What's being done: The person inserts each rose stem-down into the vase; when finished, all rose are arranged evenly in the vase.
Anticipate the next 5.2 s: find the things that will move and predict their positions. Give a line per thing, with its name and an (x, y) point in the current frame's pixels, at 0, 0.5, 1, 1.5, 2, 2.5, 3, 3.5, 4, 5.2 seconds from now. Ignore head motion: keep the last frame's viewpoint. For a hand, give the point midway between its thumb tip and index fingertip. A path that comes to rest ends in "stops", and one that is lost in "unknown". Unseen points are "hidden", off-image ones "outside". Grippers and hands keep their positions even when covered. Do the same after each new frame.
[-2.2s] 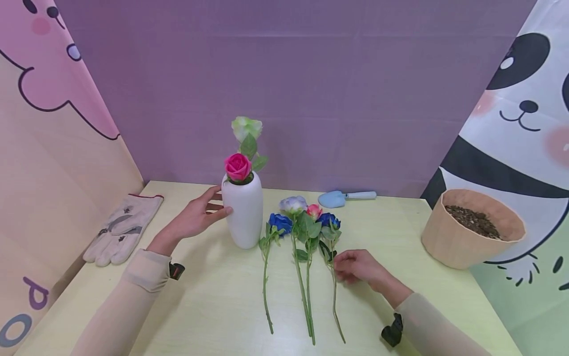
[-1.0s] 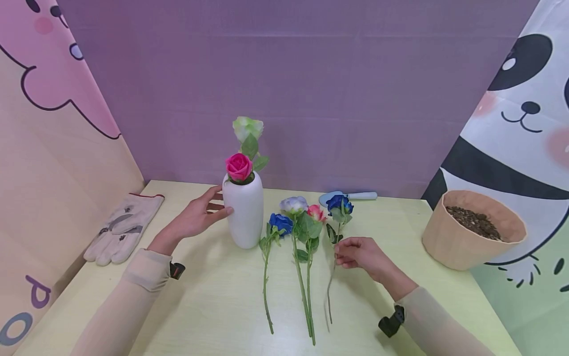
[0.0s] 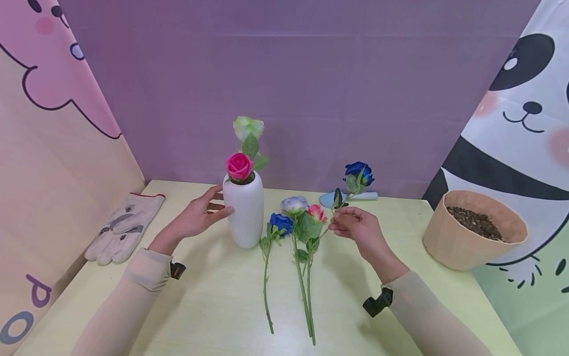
dark blue rose: (349, 195) (352, 181) (359, 166) (356, 154) (360, 147) (347, 144) (321, 142) (302, 144) (290, 142) (278, 140)
right hand: (344, 212) (337, 199) (336, 181) (330, 167) (331, 157) (319, 157) (299, 161) (285, 163) (278, 163) (274, 160)

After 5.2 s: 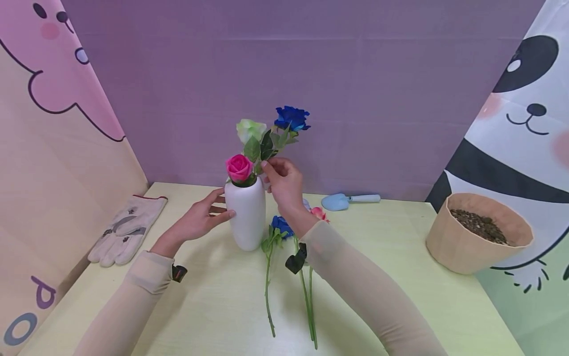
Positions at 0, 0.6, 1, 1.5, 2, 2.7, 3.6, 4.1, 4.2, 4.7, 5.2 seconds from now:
dark blue rose: (280, 142) (275, 144) (262, 146) (263, 149) (265, 155) stops
coral pink rose: (319, 215) (319, 215) (319, 215) (319, 215) (319, 215) (319, 215) (319, 215) (319, 215) (319, 215) (319, 215) (313, 244)
right hand: (276, 162) (273, 163) (270, 167) (270, 172) (282, 177) (305, 200) (324, 234) (326, 251) (326, 254) (322, 263) (320, 262)

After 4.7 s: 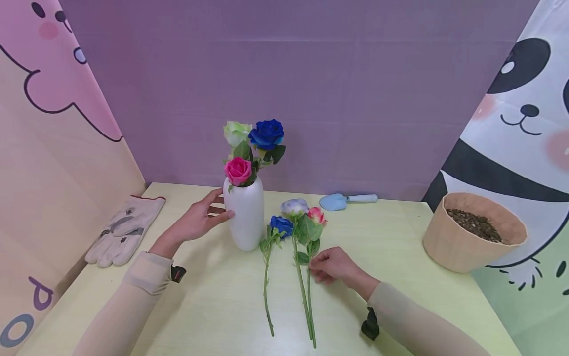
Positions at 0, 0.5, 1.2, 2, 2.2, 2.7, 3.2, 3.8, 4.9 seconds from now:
coral pink rose: (312, 244) (311, 244) (316, 239) (328, 213) (333, 202) (349, 183) (362, 175) (370, 170) (366, 153)
right hand: (320, 263) (318, 261) (326, 253) (335, 229) (336, 221) (340, 203) (345, 191) (347, 179) (332, 161)

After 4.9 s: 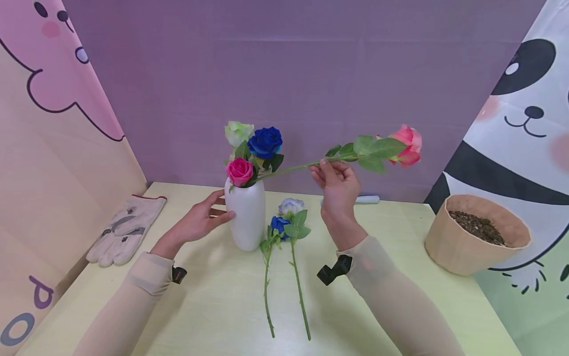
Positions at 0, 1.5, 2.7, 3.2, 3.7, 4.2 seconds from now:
coral pink rose: (368, 154) (326, 148) (299, 141) (297, 136) (282, 135) (282, 136)
right hand: (334, 162) (297, 167) (280, 169) (281, 165) (274, 167) (276, 167)

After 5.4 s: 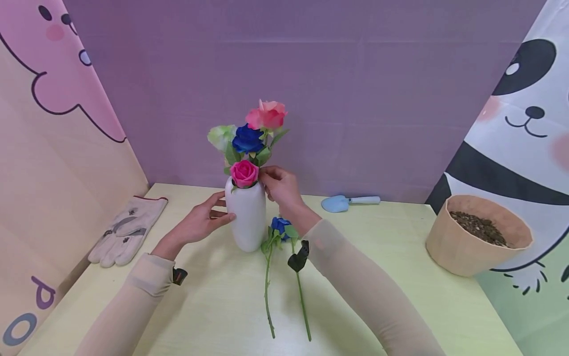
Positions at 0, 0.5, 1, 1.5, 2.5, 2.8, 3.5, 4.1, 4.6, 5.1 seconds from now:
pale blue-white rose: (293, 238) (293, 238) (293, 238) (293, 238) (293, 238) (293, 238) (293, 236) (306, 229) (313, 208) (319, 193)
right hand: (270, 174) (277, 178) (291, 192) (300, 215) (308, 256) (307, 261) (308, 265) (316, 250) (321, 232) (322, 214)

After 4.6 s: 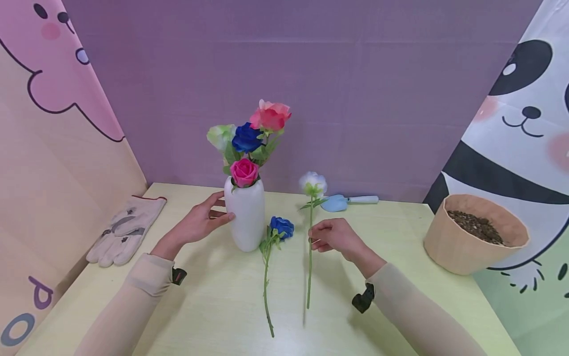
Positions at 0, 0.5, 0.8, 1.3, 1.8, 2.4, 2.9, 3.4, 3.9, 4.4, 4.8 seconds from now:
pale blue-white rose: (312, 208) (318, 193) (322, 183) (341, 170) (358, 162) (364, 151) (352, 146) (334, 144) (329, 141) (327, 140) (308, 135)
right hand: (320, 231) (321, 214) (322, 205) (327, 190) (334, 175) (334, 160) (319, 160) (301, 163) (295, 161) (296, 158) (282, 162)

